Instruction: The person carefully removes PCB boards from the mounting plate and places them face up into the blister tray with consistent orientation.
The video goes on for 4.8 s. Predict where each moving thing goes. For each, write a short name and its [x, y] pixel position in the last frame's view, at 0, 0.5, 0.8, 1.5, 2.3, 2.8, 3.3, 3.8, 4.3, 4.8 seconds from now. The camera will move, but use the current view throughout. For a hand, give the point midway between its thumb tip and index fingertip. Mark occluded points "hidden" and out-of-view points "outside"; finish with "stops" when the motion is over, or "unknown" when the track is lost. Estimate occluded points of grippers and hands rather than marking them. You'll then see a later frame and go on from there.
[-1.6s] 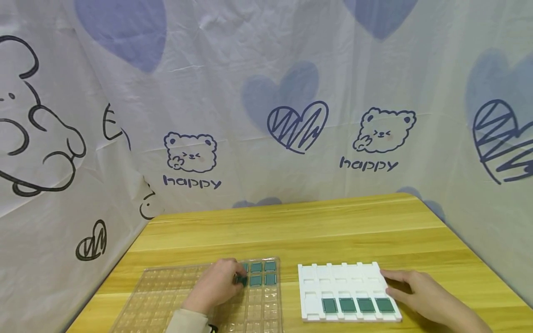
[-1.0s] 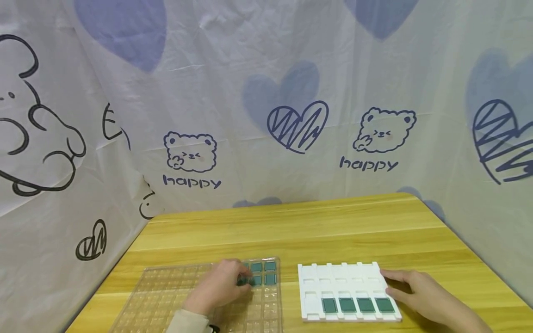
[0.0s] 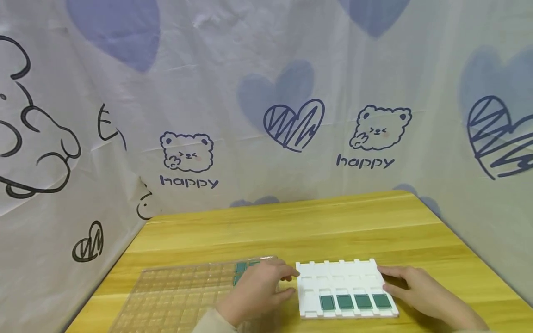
left hand: [293, 278] [314, 290] [319, 293] [323, 296] [325, 302] [324, 298] stops

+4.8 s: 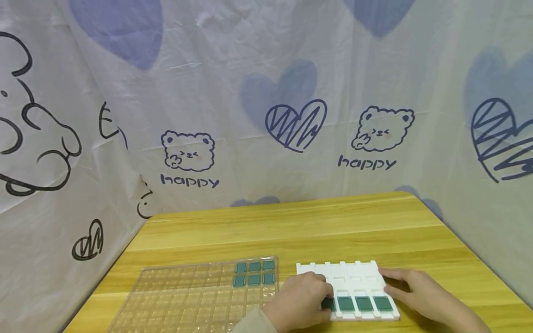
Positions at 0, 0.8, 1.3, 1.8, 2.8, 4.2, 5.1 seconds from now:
green square PCB board: [327, 303] [324, 303] [314, 301] [299, 296] [285, 288] [270, 289] [269, 288]
left hand: [324, 300] [318, 299] [311, 296] [298, 292] [285, 285] [270, 287] [270, 285]

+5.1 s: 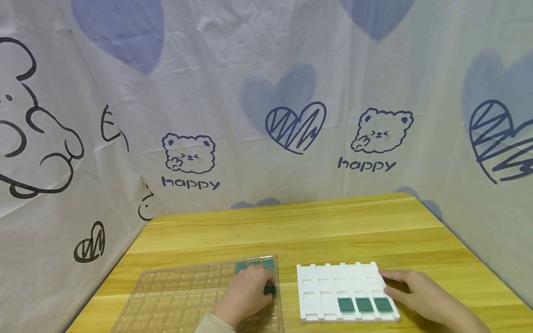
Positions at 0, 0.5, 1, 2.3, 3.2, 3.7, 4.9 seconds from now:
left hand: [271, 286] [273, 287] [274, 289] [287, 282] [318, 285] [333, 295] [342, 304]

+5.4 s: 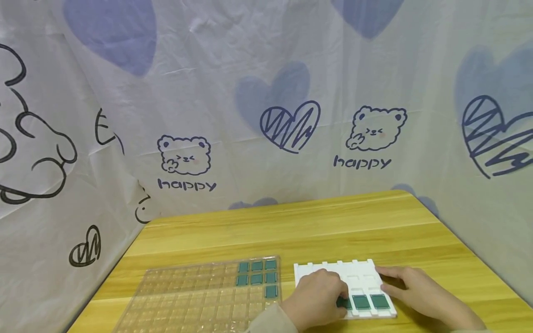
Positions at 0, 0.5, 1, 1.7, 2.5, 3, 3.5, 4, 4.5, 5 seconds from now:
green square PCB board: [343, 302] [343, 302] [343, 302] [342, 302] [341, 300] [330, 294] [314, 288] [305, 286] [293, 285] [279, 282]
left hand: [340, 299] [338, 299] [338, 300] [338, 300] [338, 297] [326, 290] [311, 285] [302, 283] [292, 282] [280, 280]

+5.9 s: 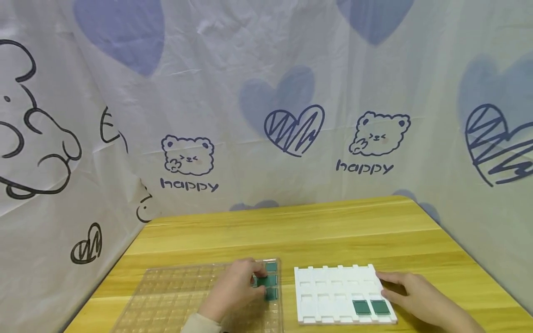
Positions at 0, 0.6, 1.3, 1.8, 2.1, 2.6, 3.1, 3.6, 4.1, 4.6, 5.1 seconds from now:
green square PCB board: [264, 283] [258, 288] [256, 293] stops
left hand: [265, 279] [260, 283] [258, 289] [258, 290] [258, 290] [258, 290] [258, 291] [258, 290] [259, 289] [273, 280] [290, 277]

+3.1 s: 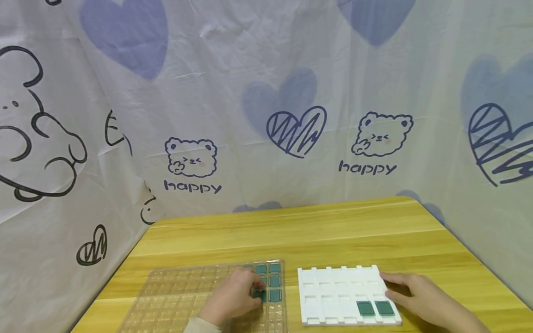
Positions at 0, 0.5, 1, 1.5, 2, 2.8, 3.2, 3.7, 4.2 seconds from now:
left hand: [262, 291] [261, 290] [262, 290] [276, 280] [293, 278] [337, 289] [357, 298] [357, 306] [356, 305]

